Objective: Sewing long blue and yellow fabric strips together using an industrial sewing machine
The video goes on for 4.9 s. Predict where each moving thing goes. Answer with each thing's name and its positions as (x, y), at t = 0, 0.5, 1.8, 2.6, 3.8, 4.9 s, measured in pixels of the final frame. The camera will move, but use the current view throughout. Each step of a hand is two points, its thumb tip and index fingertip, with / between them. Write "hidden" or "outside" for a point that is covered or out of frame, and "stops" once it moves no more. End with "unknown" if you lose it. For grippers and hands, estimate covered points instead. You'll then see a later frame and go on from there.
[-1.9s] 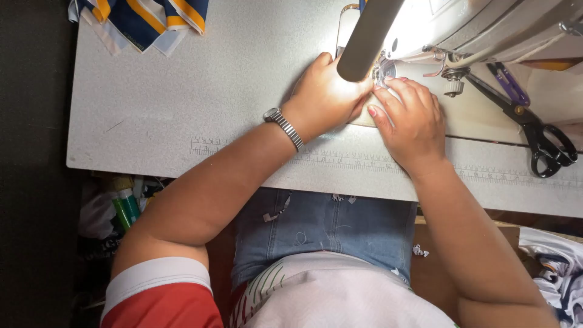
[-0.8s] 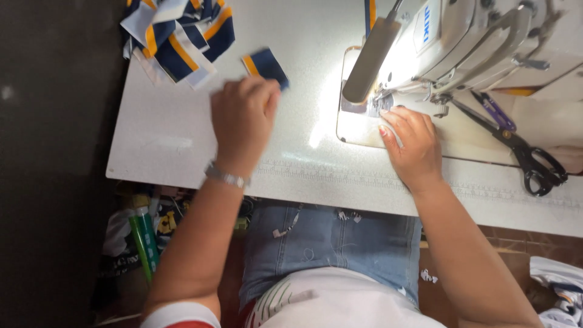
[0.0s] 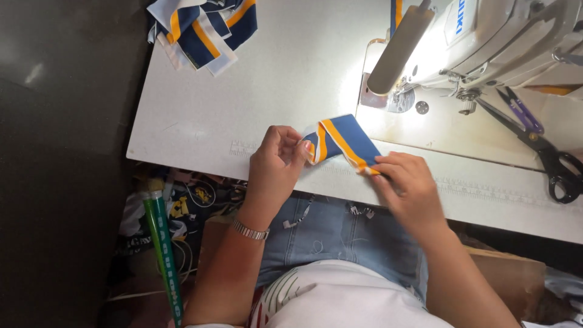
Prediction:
blue and yellow fabric strip: (344, 143) (363, 171) (379, 215) (362, 196) (395, 162) (391, 148)
left hand: (308, 144)/(297, 137) (353, 190)/(337, 167) (376, 215)/(365, 215) (350, 172)/(342, 148) (405, 119)/(408, 114) (396, 116)/(403, 99)
right hand: (373, 174)/(373, 169) (352, 192)/(354, 183) (371, 230)/(386, 223) (366, 216)/(375, 196) (393, 183)/(391, 177) (395, 154)/(394, 149)

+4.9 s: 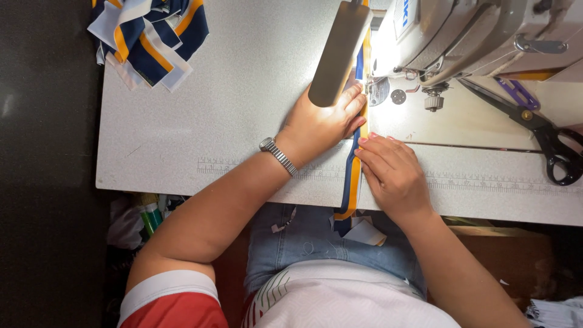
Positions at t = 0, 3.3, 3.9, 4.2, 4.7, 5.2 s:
blue and yellow fabric strip: (356, 150) (358, 171) (360, 160) (360, 161) (361, 155) (361, 153)
left hand: (361, 112)/(366, 93) (344, 269)/(334, 244) (362, 154)/(367, 140) (363, 159)/(367, 141) (363, 156)/(366, 135) (365, 131)/(366, 110)
right hand: (359, 157)/(357, 152) outside (364, 193)/(364, 175) (362, 192)/(364, 175) (363, 182)/(366, 174) (365, 156)/(368, 151)

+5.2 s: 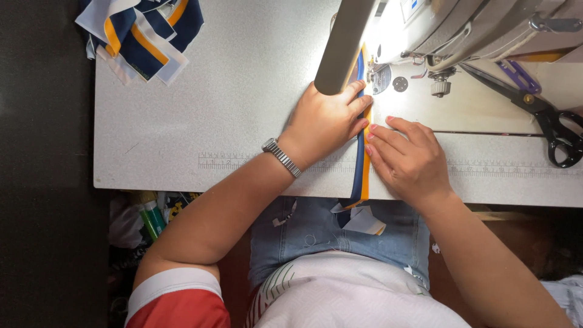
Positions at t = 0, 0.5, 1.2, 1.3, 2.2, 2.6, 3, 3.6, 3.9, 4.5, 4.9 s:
blue and yellow fabric strip: (363, 141) (367, 142) (366, 160) (366, 161) (364, 146) (356, 143) (361, 137) (364, 138) (360, 141) (360, 121) (360, 121)
maroon pouch with beaded keychain: hidden hidden hidden hidden hidden hidden hidden hidden hidden (495, 142) (483, 198)
left hand: (366, 119)/(367, 98) (340, 151)/(341, 132) (370, 208)/(349, 163) (371, 209)/(349, 164) (366, 155)/(371, 135) (359, 157)/(363, 134) (365, 143)/(367, 119) (365, 114)/(354, 97) (364, 103)/(354, 86) (370, 173)/(368, 148) (381, 287)/(378, 219)
right hand: (368, 144)/(370, 140) (367, 226)/(367, 227) (358, 270)/(376, 273) (359, 271)/(377, 274) (365, 185)/(361, 182) (362, 194)/(355, 182) (369, 179)/(362, 169) (381, 150)/(367, 142) (374, 142)/(363, 130) (441, 157)/(470, 122) (507, 203)/(486, 182)

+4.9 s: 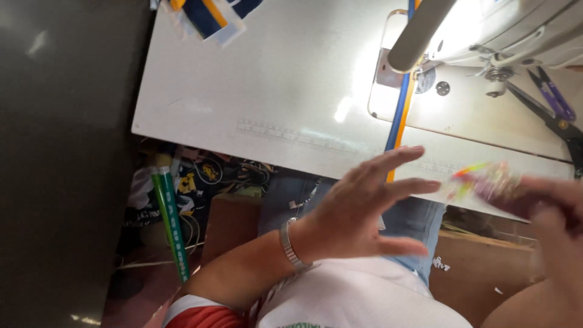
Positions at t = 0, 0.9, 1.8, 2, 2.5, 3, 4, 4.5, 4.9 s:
blue and yellow fabric strip: (400, 118) (400, 118) (396, 143) (403, 142) (402, 134) (402, 126) (397, 128) (396, 128) (402, 128)
left hand: (422, 254)/(433, 188) (128, 182)/(133, 181) (374, 182)/(367, 141) (400, 187)/(383, 152) (404, 194)/(382, 147) (406, 143)/(412, 125) (408, 125)/(413, 101) (407, 102)/(404, 83) (403, 112)/(403, 95)
right hand: (543, 205)/(525, 183) (422, 200)/(427, 174) (373, 224)/(377, 217) (378, 248)/(393, 253) (416, 177)/(425, 165) (398, 170)/(398, 167) (406, 158)/(403, 149) (416, 134)/(408, 124) (395, 170)/(413, 165)

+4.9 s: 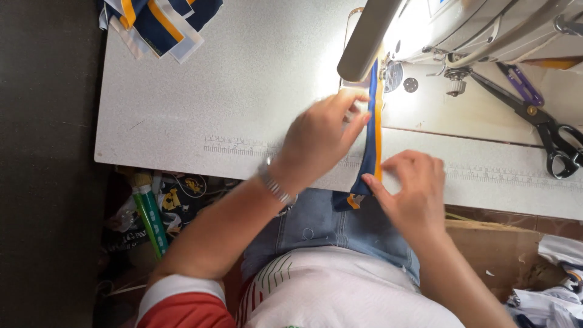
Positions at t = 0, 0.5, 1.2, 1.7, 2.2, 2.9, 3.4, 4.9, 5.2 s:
left hand: (366, 118)/(364, 101) (376, 173)/(352, 130) (383, 179)/(366, 126) (371, 145)/(376, 126) (373, 135)/(378, 116) (377, 98)/(373, 82) (364, 131)/(359, 114) (377, 143)/(380, 122) (371, 142)/(375, 120)
right hand: (367, 175)/(385, 168) (356, 233)/(357, 237) (377, 168)/(377, 165) (367, 179)/(368, 170) (373, 170)/(372, 158) (386, 130)/(378, 122) (382, 184)/(390, 188) (370, 173)/(373, 167) (364, 179)/(364, 169)

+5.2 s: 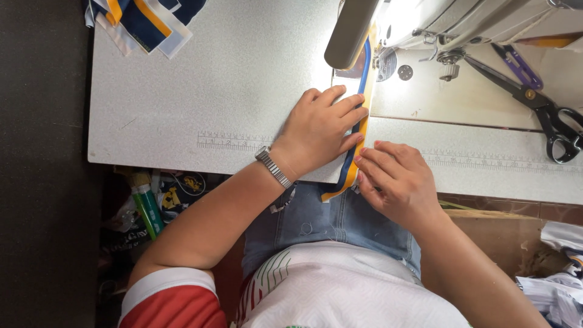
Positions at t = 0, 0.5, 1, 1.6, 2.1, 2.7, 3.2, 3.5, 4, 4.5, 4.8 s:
blue and yellow fabric strip: (363, 114) (364, 120) (362, 114) (372, 111) (373, 104) (372, 106) (367, 107) (366, 105) (369, 108) (364, 105) (371, 90)
left hand: (364, 133)/(366, 110) (368, 100)/(360, 82) (369, 79)/(365, 57) (374, 159)/(350, 115) (378, 175)/(350, 117) (331, 120)/(322, 113) (365, 119)/(368, 97) (367, 114)/(371, 93) (374, 81)/(374, 55) (347, 133)/(345, 118) (364, 153)/(356, 151)
right hand: (356, 171)/(356, 160) (376, 131)/(369, 127) (371, 117)/(372, 108) (359, 200)/(363, 198) (371, 151)/(368, 145) (371, 158)/(369, 150) (362, 161)/(360, 153) (361, 156)/(361, 148) (374, 126)/(370, 118) (379, 176)/(368, 160) (410, 170)/(398, 160)

